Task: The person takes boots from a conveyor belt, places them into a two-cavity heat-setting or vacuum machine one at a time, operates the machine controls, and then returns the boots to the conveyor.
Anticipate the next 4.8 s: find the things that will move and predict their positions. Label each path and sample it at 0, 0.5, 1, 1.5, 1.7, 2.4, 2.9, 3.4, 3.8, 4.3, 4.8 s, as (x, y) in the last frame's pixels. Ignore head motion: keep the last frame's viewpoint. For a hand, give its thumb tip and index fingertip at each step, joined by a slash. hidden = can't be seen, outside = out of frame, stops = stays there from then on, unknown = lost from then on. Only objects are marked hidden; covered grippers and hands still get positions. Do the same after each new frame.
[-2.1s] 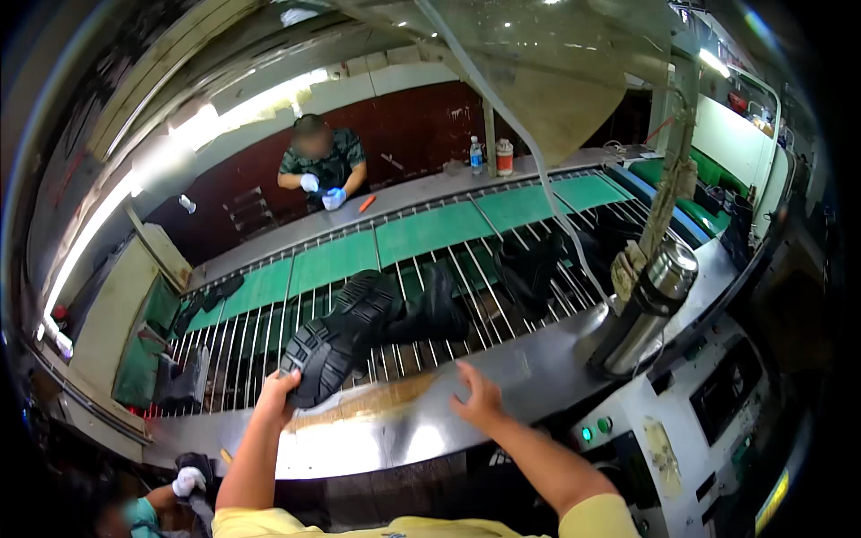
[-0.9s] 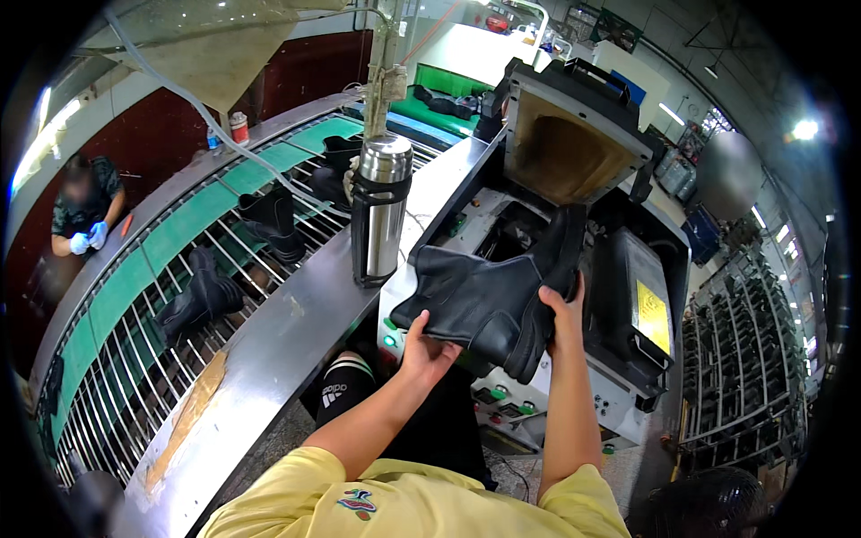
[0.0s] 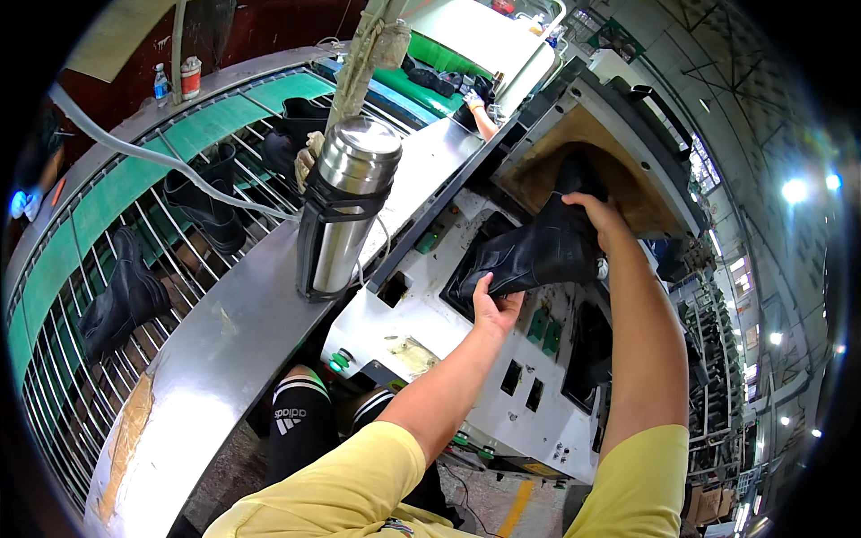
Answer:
black leather boot: (545, 245) (536, 251) (520, 246) (532, 250) (527, 246) (497, 266) (492, 271) (491, 260) (491, 260) (491, 260) hidden
black leather boot: hidden hidden hidden hidden hidden hidden hidden (591, 342) (591, 342) (591, 342) (596, 319)
left hand: (489, 272)/(501, 270) (478, 315)/(491, 325) (216, 358)/(217, 369) (222, 359)/(222, 370) (218, 360)/(219, 369) (222, 359)/(222, 366) (220, 356)/(220, 363) (211, 350)/(211, 351) (309, 340)/(318, 331) (309, 341)/(308, 327) (304, 399)/(278, 376)
right hand: (565, 199)/(596, 197) (552, 213)/(582, 206) (535, 201)/(551, 202) (549, 204)/(551, 211) (547, 203)/(553, 207) (504, 239)/(536, 241) (493, 265)/(512, 246) (519, 304)/(535, 286) (581, 460)/(582, 459) (598, 393)/(614, 386) (578, 325)/(615, 310)

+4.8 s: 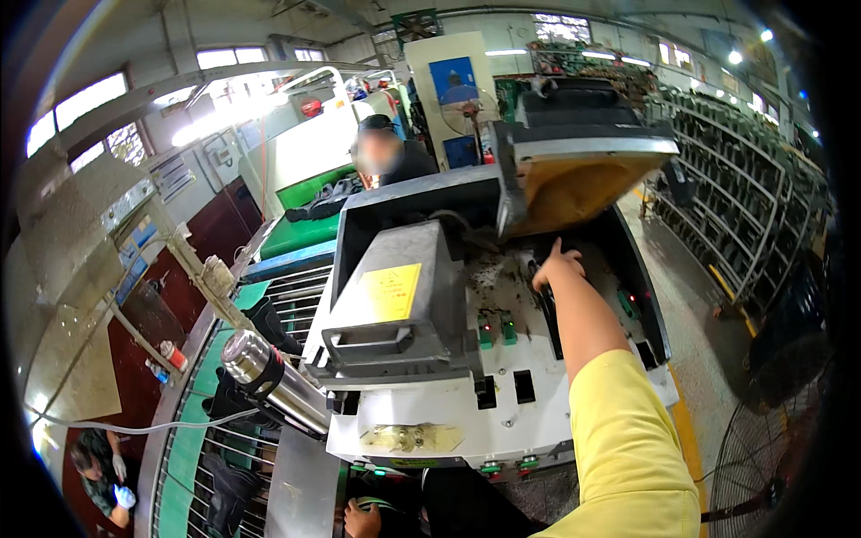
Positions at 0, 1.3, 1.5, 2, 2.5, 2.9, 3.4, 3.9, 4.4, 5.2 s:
black leather boot: (549, 269) (567, 470) (506, 494) (442, 485) (493, 512) (476, 516) (475, 522) (478, 518) outside outside
left hand: (375, 504)/(352, 499) (495, 498)/(525, 473) (427, 498)/(447, 475) (430, 501)/(422, 473) (458, 493)/(444, 465) (459, 498)/(444, 469) (441, 505)/(428, 480) (426, 514)/(414, 492) outside outside
right hand: (539, 289)/(565, 240) (589, 464)/(630, 411) (525, 491)/(588, 441) outside/(426, 493) outside/(466, 502) outside/(441, 492) outside/(454, 500) outside/(462, 508) outside/(473, 511) (469, 513)/(468, 512)

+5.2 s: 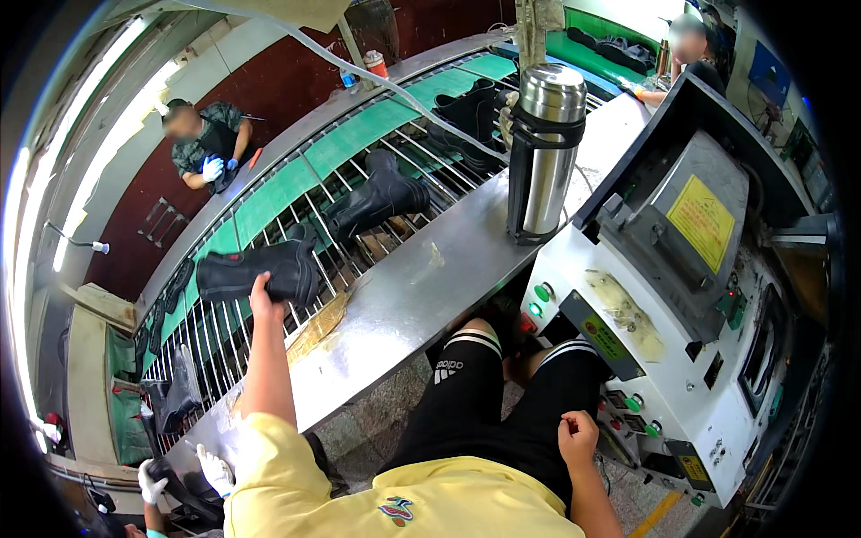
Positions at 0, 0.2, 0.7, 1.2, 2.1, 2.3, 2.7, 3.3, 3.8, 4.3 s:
black leather boot: hidden hidden hidden (703, 224) (697, 229) (713, 219) (731, 203) (600, 318) (295, 363) (263, 276)
black leather boot: (265, 273) (302, 255) (317, 245) (315, 235) stops
left hand: (267, 273)/(269, 270) (319, 259)/(305, 253) (329, 253)/(316, 248) (384, 314)/(379, 301) (395, 324)/(390, 312) (398, 320)/(393, 311) (396, 313)/(392, 310) (531, 395)/(563, 350) (290, 404)/(301, 374) (287, 294)/(273, 292)
right hand: (563, 421)/(565, 420) (561, 412)/(562, 411) (560, 409)/(562, 407) (620, 369)/(629, 356) (697, 205)/(733, 198) (709, 186)/(745, 170) (740, 174)/(776, 147) (672, 376)/(721, 325) (514, 358)/(522, 317) (566, 300)/(562, 262)

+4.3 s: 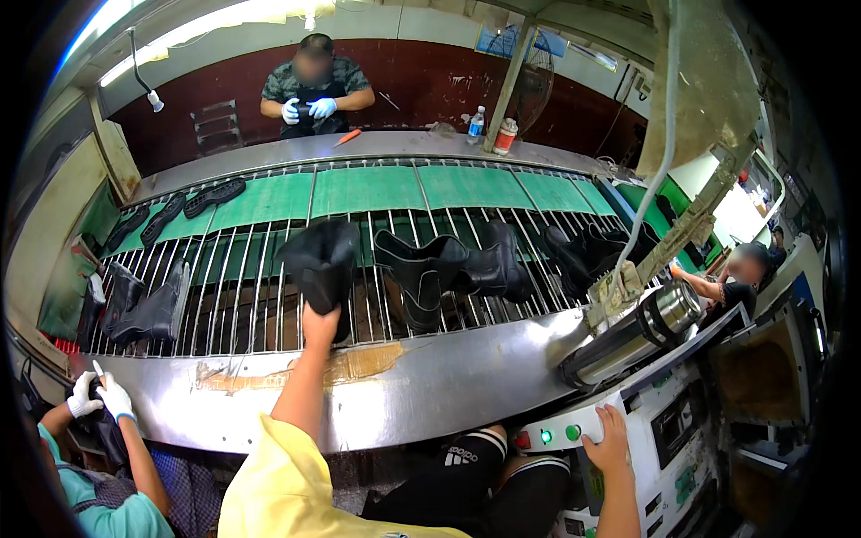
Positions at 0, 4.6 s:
black leather boot: (323, 269) (375, 277)
left hand: (339, 304)/(323, 291) (386, 375)/(375, 359)

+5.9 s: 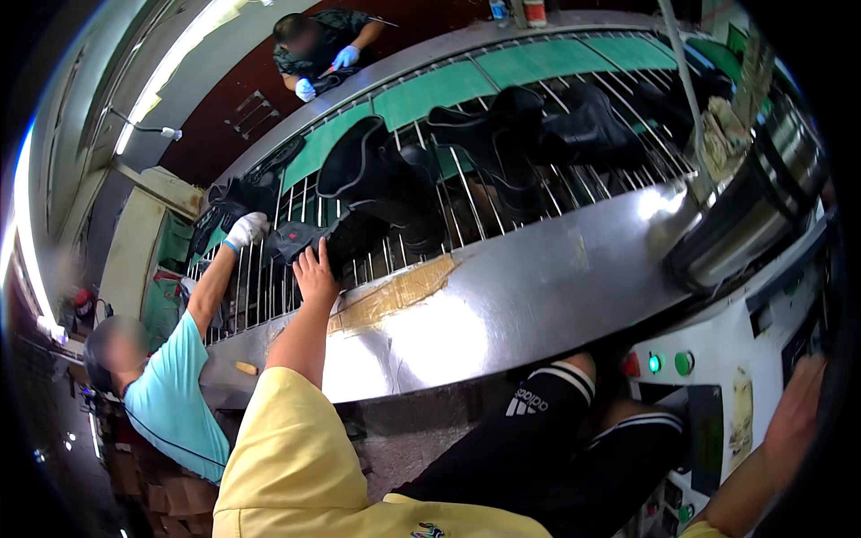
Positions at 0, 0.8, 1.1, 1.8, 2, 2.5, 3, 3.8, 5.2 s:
black leather boot: (327, 242) (331, 263) (275, 349) outside outside outside hidden hidden hidden
left hand: (336, 280)/(318, 239) (337, 282)/(317, 252) (271, 376)/(252, 333) (470, 489)/(538, 480) outside/(605, 519) (631, 537)/(657, 496) unknown

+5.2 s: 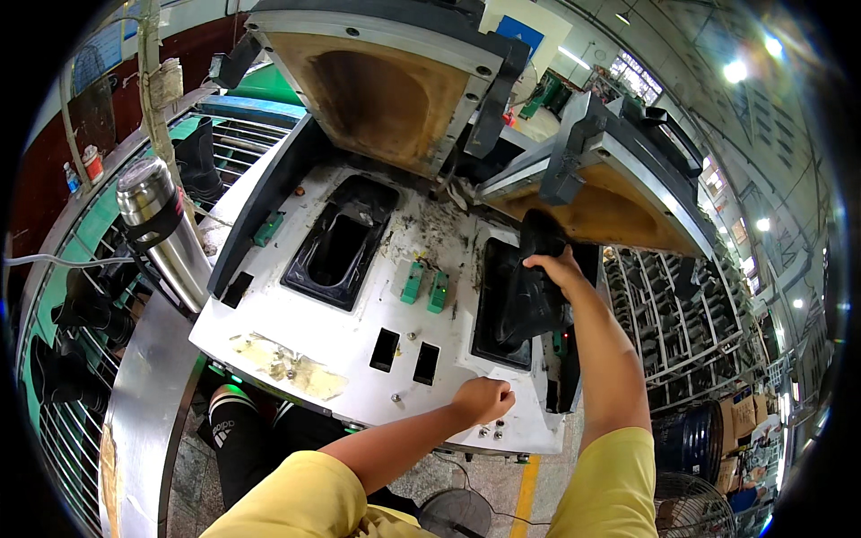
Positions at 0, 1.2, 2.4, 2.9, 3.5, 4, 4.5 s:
left hand: (512, 397)/(499, 402) (503, 408)/(491, 411) (222, 443)/(238, 451) unknown
right hand: (529, 263)/(560, 246) (523, 337)/(543, 315) (368, 471)/(370, 476) (385, 475)/(385, 475) (373, 215)/(390, 208) (390, 218)/(401, 209) (382, 227)/(395, 217)

